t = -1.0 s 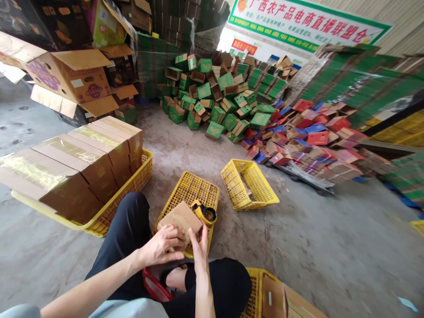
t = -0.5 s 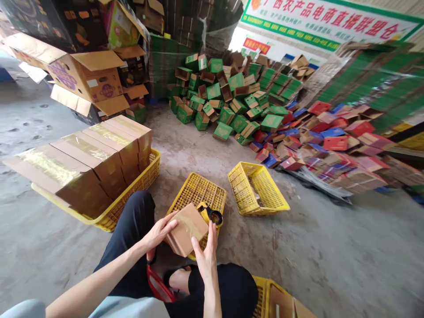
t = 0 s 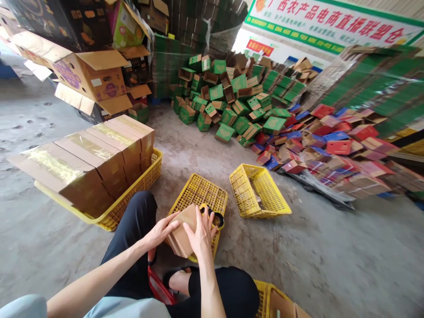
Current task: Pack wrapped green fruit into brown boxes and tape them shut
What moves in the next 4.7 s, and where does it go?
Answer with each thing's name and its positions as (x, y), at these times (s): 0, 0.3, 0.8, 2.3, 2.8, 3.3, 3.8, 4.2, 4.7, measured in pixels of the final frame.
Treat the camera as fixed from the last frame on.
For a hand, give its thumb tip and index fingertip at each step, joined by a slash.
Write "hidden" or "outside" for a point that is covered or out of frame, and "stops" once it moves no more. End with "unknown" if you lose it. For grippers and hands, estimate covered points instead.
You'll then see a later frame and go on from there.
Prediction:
small brown taped cardboard box: (185, 231) (184, 231) (185, 231) (185, 228) (178, 225) (190, 239) stops
left hand: (178, 221)/(181, 211) (179, 222)/(182, 211) (178, 223)/(181, 211) (188, 233)/(188, 212) (175, 216)/(174, 197) (177, 229)/(174, 209) (182, 237)/(183, 220) (194, 260)/(197, 235) (180, 234)/(185, 221)
right hand: (188, 223)/(198, 206) (181, 215)/(191, 201) (190, 223)/(201, 211) unknown

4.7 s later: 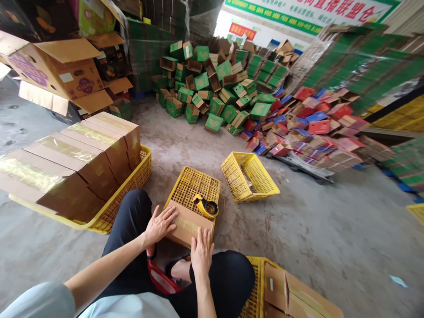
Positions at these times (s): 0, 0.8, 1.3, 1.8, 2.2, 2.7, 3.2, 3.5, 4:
left hand: (176, 226)/(180, 213) (171, 222)/(171, 205) (171, 224)/(169, 206) (176, 233)/(178, 213) (177, 250)/(189, 227) (159, 241)/(168, 220) (159, 232)/(167, 219) (160, 232)/(167, 220) (164, 230)/(175, 217)
right hand: (195, 238)/(199, 228) (170, 218)/(173, 208) (182, 228)/(187, 218) (193, 236)/(207, 226) (186, 240)/(192, 229) (183, 242)/(189, 229) (168, 230)/(170, 218) (170, 224)/(170, 212) (178, 229)/(179, 217)

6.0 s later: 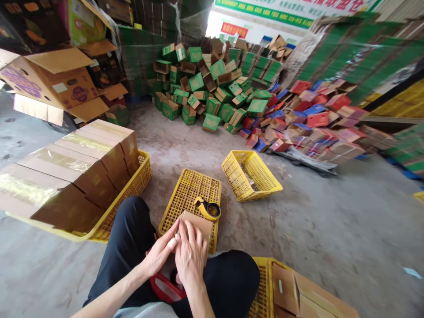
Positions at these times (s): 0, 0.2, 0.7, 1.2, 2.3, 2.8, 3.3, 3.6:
left hand: (176, 237)/(178, 220) (180, 246)/(180, 222) (186, 249)/(185, 223) (189, 264)/(186, 225) (187, 263)/(187, 227) (188, 263)/(189, 233) (188, 264)/(189, 233) (187, 265)/(182, 229)
right hand: (180, 234)/(180, 219) (183, 237)/(182, 221) (203, 246)/(211, 233) (193, 249)/(204, 232) (205, 244)/(210, 231) unknown

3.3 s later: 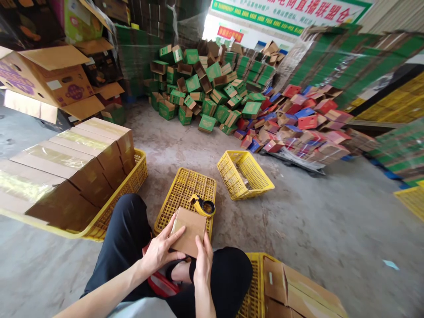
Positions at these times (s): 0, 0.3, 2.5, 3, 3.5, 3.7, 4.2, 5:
small brown taped cardboard box: (187, 232) (188, 233) (179, 240) (175, 227) (185, 230) stops
left hand: (183, 256)/(184, 227) (183, 257)/(178, 222) (165, 238)/(168, 221) (150, 213)/(154, 210) unknown

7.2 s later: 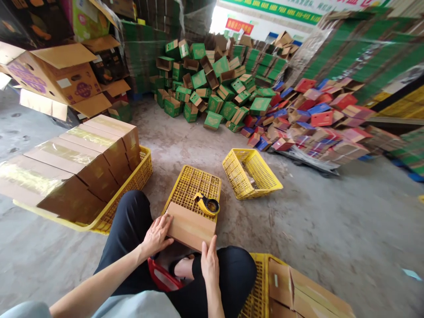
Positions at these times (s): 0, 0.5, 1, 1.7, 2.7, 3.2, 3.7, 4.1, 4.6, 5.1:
small brown taped cardboard box: (189, 227) (190, 229) (195, 233) (185, 217) (178, 216) stops
left hand: (172, 238)/(173, 218) (174, 221)/(168, 212) (177, 216)/(174, 211) (177, 216)/(180, 203) (169, 213)/(172, 200) (178, 240)/(185, 217) (181, 238)/(188, 219) (182, 235)/(186, 211) (182, 238)/(187, 212) (171, 216)/(172, 199)
right hand: (204, 243)/(213, 235) (211, 240)/(214, 232) (203, 248)/(216, 233) (182, 212)/(180, 202) (182, 241)/(188, 223) (181, 241)/(189, 224) (184, 226)/(191, 210) (180, 232)/(187, 216) (181, 231)/(187, 214) (179, 224)/(185, 209)

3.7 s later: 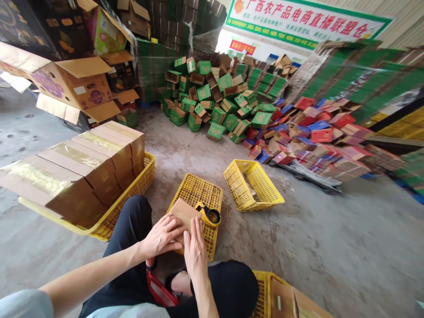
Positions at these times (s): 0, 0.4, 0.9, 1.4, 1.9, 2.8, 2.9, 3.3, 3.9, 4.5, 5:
small brown taped cardboard box: (183, 222) (180, 221) (181, 222) (182, 223) (181, 221) (179, 225) (179, 226) (196, 241) (189, 240) stops
left hand: (182, 248)/(189, 228) (183, 245)/(188, 220) (183, 247)/(189, 221) (173, 224)/(175, 206) (164, 214)/(170, 205) (168, 220)/(168, 207) (169, 221)/(169, 208) (175, 223)/(177, 222) (168, 228)/(169, 219) (166, 232)/(170, 219) (182, 241)/(186, 228)
right hand: (186, 235)/(193, 219) (181, 242)/(189, 225) (182, 240)/(189, 223) (180, 233)/(187, 218) (165, 222)/(170, 206) (185, 240)/(195, 228) (186, 240)/(196, 226) (182, 244)/(194, 226) (165, 234)/(170, 225) (172, 237)/(179, 225) (196, 257)/(204, 244)

